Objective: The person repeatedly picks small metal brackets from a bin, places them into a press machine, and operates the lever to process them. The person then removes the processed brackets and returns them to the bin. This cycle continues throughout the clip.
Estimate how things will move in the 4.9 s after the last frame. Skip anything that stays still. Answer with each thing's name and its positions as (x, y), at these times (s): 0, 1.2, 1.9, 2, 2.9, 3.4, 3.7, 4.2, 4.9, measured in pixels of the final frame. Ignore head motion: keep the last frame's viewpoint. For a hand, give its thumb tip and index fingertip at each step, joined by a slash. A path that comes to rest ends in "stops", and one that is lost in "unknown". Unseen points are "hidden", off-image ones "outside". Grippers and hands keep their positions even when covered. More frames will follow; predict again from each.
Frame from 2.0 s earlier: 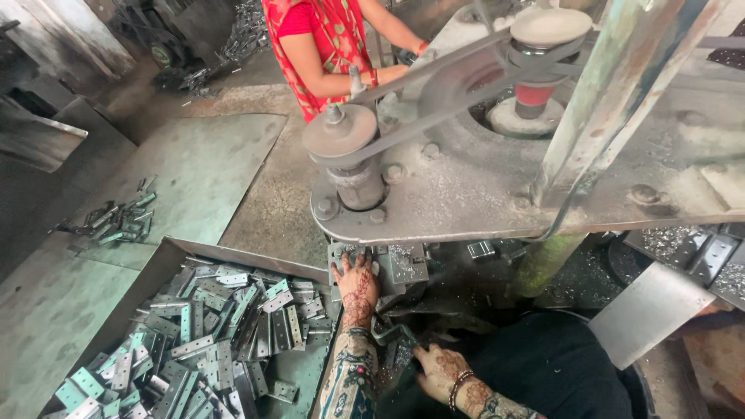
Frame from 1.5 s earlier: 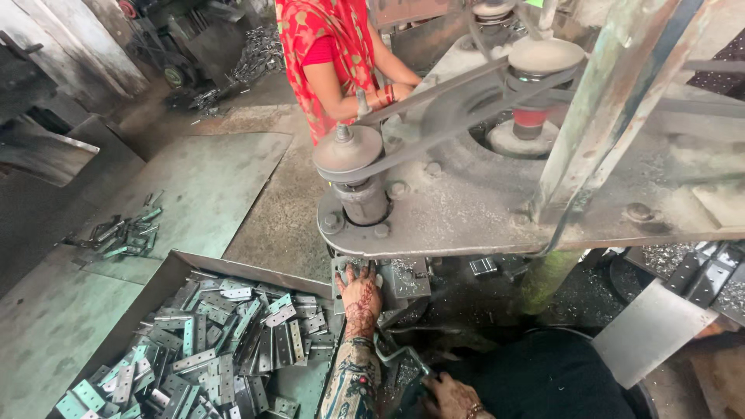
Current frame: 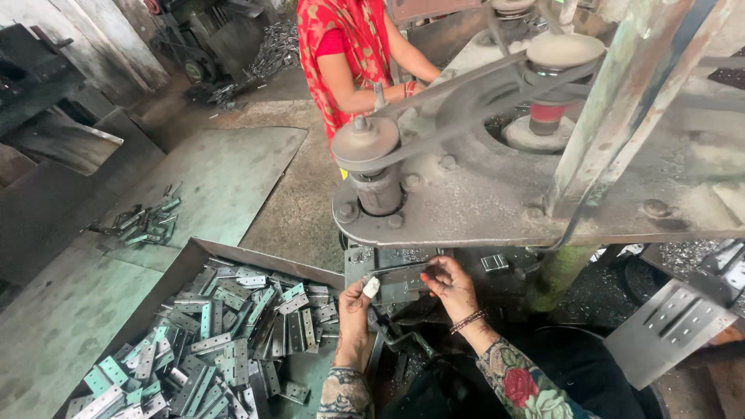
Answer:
metal hinge bracket: (399, 278) (386, 269) (384, 258) (385, 257) (293, 328) hidden hidden hidden hidden
metal hinge bracket: hidden hidden hidden hidden hidden (252, 377) (249, 374) (239, 375) (297, 322)
left hand: (375, 287)/(377, 276) (392, 291)/(388, 284) (390, 266)/(385, 258) (390, 266)/(386, 257) (312, 348)/(300, 328) (267, 392)/(260, 380) (262, 394)/(253, 381) (250, 389)/(237, 376) (295, 322)/(270, 308)
right hand: (426, 281)/(431, 263) (439, 393)/(435, 364) (445, 404)/(435, 372) (444, 395)/(434, 365) (436, 385)/(435, 358) (440, 383)/(437, 353) (443, 383)/(438, 352) (441, 378)/(434, 352) (433, 381)/(430, 352)

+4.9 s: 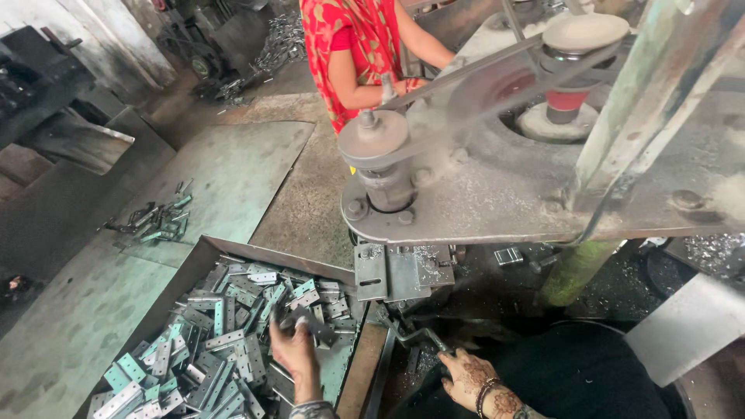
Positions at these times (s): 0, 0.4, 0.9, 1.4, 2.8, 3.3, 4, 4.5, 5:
metal hinge bracket: (306, 322) (401, 275) (397, 264) (394, 265) (392, 258) (392, 258) (389, 252) (390, 257) (399, 271)
left hand: (304, 323)/(279, 309) (421, 327)/(415, 287) (403, 295)/(410, 268) (395, 296)/(395, 278) (399, 276)/(394, 268) (398, 269)/(395, 260) (394, 258)/(393, 249) (398, 269)/(396, 256) (398, 310)/(399, 287)
right hand: (444, 381)/(440, 352) (447, 390)/(441, 357) (448, 388)/(443, 360) (454, 395)/(445, 362) (442, 383)/(444, 359) (441, 382)/(445, 364) (442, 383)/(442, 357) (441, 379)/(438, 367) (442, 377)/(444, 354)

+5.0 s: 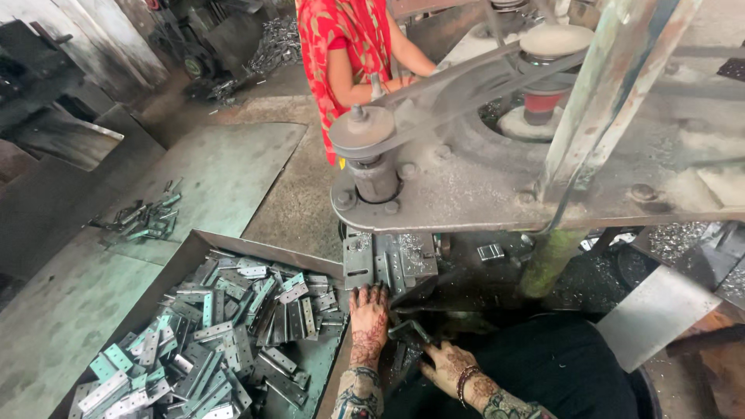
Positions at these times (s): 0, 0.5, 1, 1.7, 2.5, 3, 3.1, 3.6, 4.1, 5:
metal hinge bracket: (382, 270) (395, 295) (388, 275) (378, 257) (376, 253) (376, 255) (376, 253) (296, 328) hidden hidden
metal hinge bracket: hidden hidden hidden hidden hidden hidden hidden (272, 376) (273, 389) (267, 395)
left hand: (381, 307)/(382, 286) (367, 299)/(364, 288) (365, 303)/(364, 276) (383, 285)/(380, 271) (382, 263)/(378, 257) (378, 260)/(377, 248) (382, 258)/(379, 248) (318, 346)/(301, 327) (297, 392)/(271, 393) (280, 389)/(254, 405)
right hand: (422, 370)/(425, 349) (416, 307)/(417, 285) (399, 298)/(396, 287) (437, 389)/(430, 358) (431, 392)/(429, 366) (431, 391)/(429, 368) (431, 389)/(432, 369) (424, 374)/(428, 351) (427, 371)/(426, 346) (433, 372)/(429, 345)

